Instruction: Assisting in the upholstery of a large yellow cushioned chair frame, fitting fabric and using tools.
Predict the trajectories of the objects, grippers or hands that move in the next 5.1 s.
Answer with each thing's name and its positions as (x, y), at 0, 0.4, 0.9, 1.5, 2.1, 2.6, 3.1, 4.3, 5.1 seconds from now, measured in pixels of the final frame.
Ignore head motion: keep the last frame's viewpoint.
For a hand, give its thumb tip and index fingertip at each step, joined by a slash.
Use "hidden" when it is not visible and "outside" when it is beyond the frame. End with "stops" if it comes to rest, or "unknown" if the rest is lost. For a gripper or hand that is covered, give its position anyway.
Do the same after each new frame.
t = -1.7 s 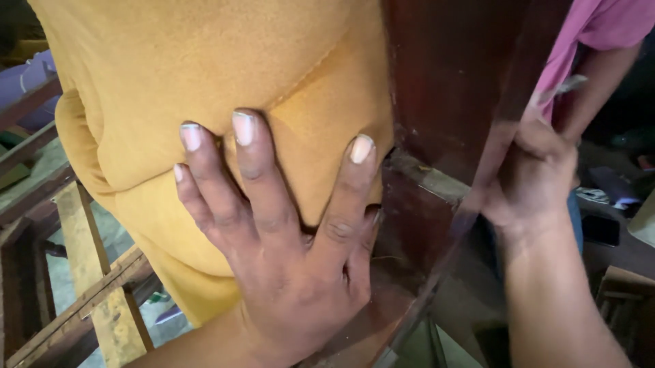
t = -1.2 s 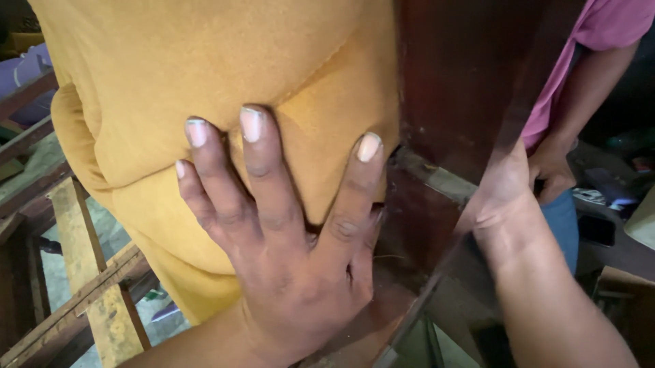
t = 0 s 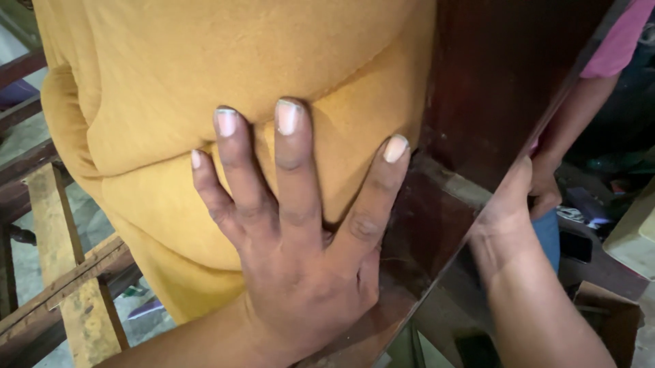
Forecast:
yellow upholstery fabric: (230, 123) (227, 115) (223, 116) (231, 114) (224, 117) (214, 124) (223, 133) (130, 182) (121, 182)
left hand: (354, 193)/(399, 139) (352, 192)/(396, 135) (355, 189)/(395, 134) (353, 188)/(399, 130) (354, 193)/(394, 136) (347, 191)/(394, 132) (359, 219)/(395, 138) (329, 264)/(344, 194) (328, 270)/(342, 198)
right hand: (462, 108)/(447, 97) (444, 158)/(437, 146) (451, 166)/(447, 152) (460, 167)/(459, 150) (466, 167)/(469, 148) (465, 96)/(475, 62) (468, 113)/(485, 73) (440, 147)/(487, 87) (464, 154)/(460, 145)

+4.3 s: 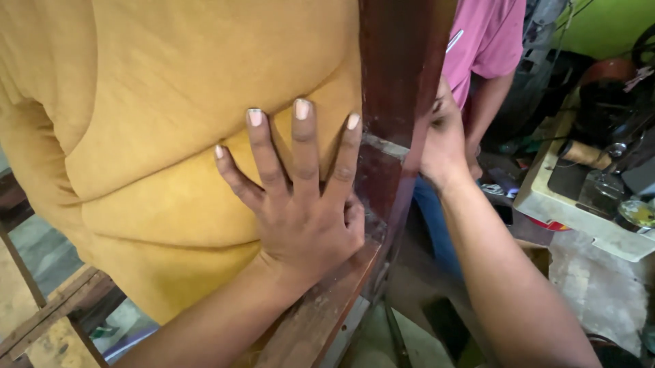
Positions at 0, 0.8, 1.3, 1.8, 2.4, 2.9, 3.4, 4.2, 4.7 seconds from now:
yellow upholstery fabric: (194, 133) (189, 133) (203, 128) (202, 130) (163, 150) (167, 154) (166, 156) (203, 170) (226, 203)
left hand: (337, 185)/(352, 115) (338, 188)/(352, 115) (345, 179)/(360, 108) (335, 196)/(327, 109) (314, 210)/(333, 139) (287, 261)/(308, 220) (290, 264)/(312, 228) (300, 243)/(317, 223) (280, 225)/(317, 215)
right hand: (388, 110)/(409, 68) (402, 121)/(398, 116) (429, 214)/(423, 213) (338, 270)/(341, 233) (315, 273)/(313, 238) (306, 261)/(324, 245) (304, 268)/(317, 241) (372, 336)/(368, 321) (328, 351)/(326, 327)

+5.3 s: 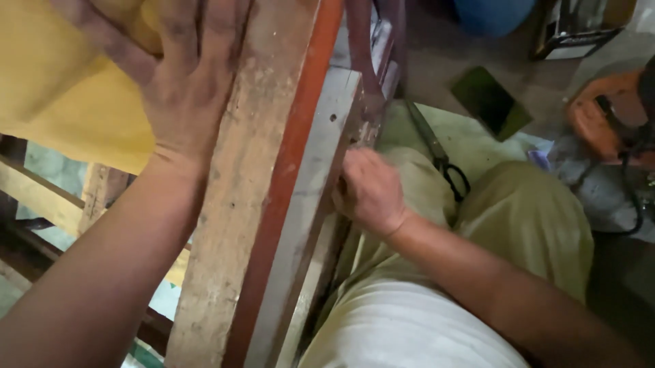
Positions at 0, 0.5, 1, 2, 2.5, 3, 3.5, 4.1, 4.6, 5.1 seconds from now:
yellow upholstery fabric: (72, 61) (111, 98) (88, 67) outside outside outside outside outside outside outside
left hand: (184, 42)/outside (186, 48)/(220, 3) (217, 40)/outside (260, 32)/outside (289, 74)/(291, 12) (306, 82)/(322, 17) (312, 106)/(314, 48) (277, 102)/(326, 97) (292, 110)/(334, 111) (296, 108)/(329, 103)
right hand: (337, 178)/(333, 154) (323, 183)/(322, 177) (311, 165)/(313, 156) (345, 136)/(317, 137) (348, 138)/(319, 133) (348, 132)/(321, 129) (335, 139)/(312, 139) (358, 136)/(327, 130) (337, 134)/(320, 140) (347, 138)/(335, 150)

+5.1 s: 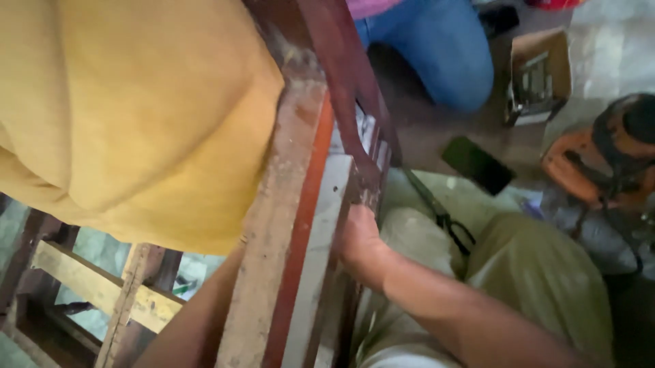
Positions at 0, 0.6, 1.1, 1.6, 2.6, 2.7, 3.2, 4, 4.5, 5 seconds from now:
yellow upholstery fabric: (133, 107) (101, 93) (71, 98) (69, 96) (63, 118) (66, 116) (76, 104) (67, 105) (64, 101) (16, 105)
left hand: (297, 187)/(325, 181) (283, 175)/(309, 161) (284, 223)/(292, 188) (285, 229)/(297, 193) (239, 148)/(233, 101) (241, 143)/(235, 95) (247, 128)/(241, 95) (245, 137)/(244, 89) (247, 140)/(246, 89) (241, 142)/(241, 94)
right hand: (344, 211)/(334, 222) (352, 206)/(330, 205) (341, 196)/(315, 193) (341, 194)/(316, 191) (342, 199)/(315, 199) (343, 200)/(317, 200) (344, 198)/(317, 198) (339, 218)/(316, 211) (323, 235)/(301, 233) (342, 270)/(339, 256)

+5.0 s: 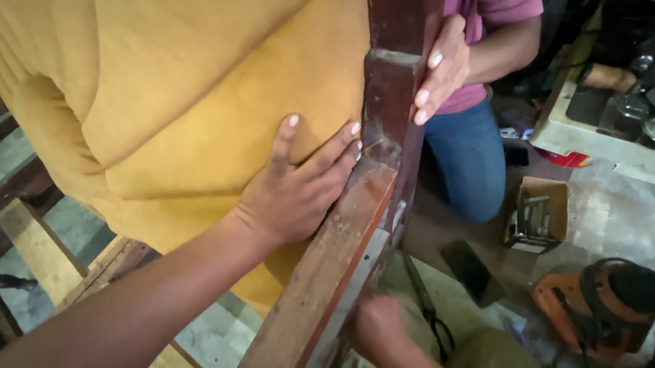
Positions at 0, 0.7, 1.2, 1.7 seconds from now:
yellow upholstery fabric: (189, 110) (203, 108) (213, 122) (204, 119)
right hand: (347, 324)/(348, 309) (548, 314)/(541, 313) unknown

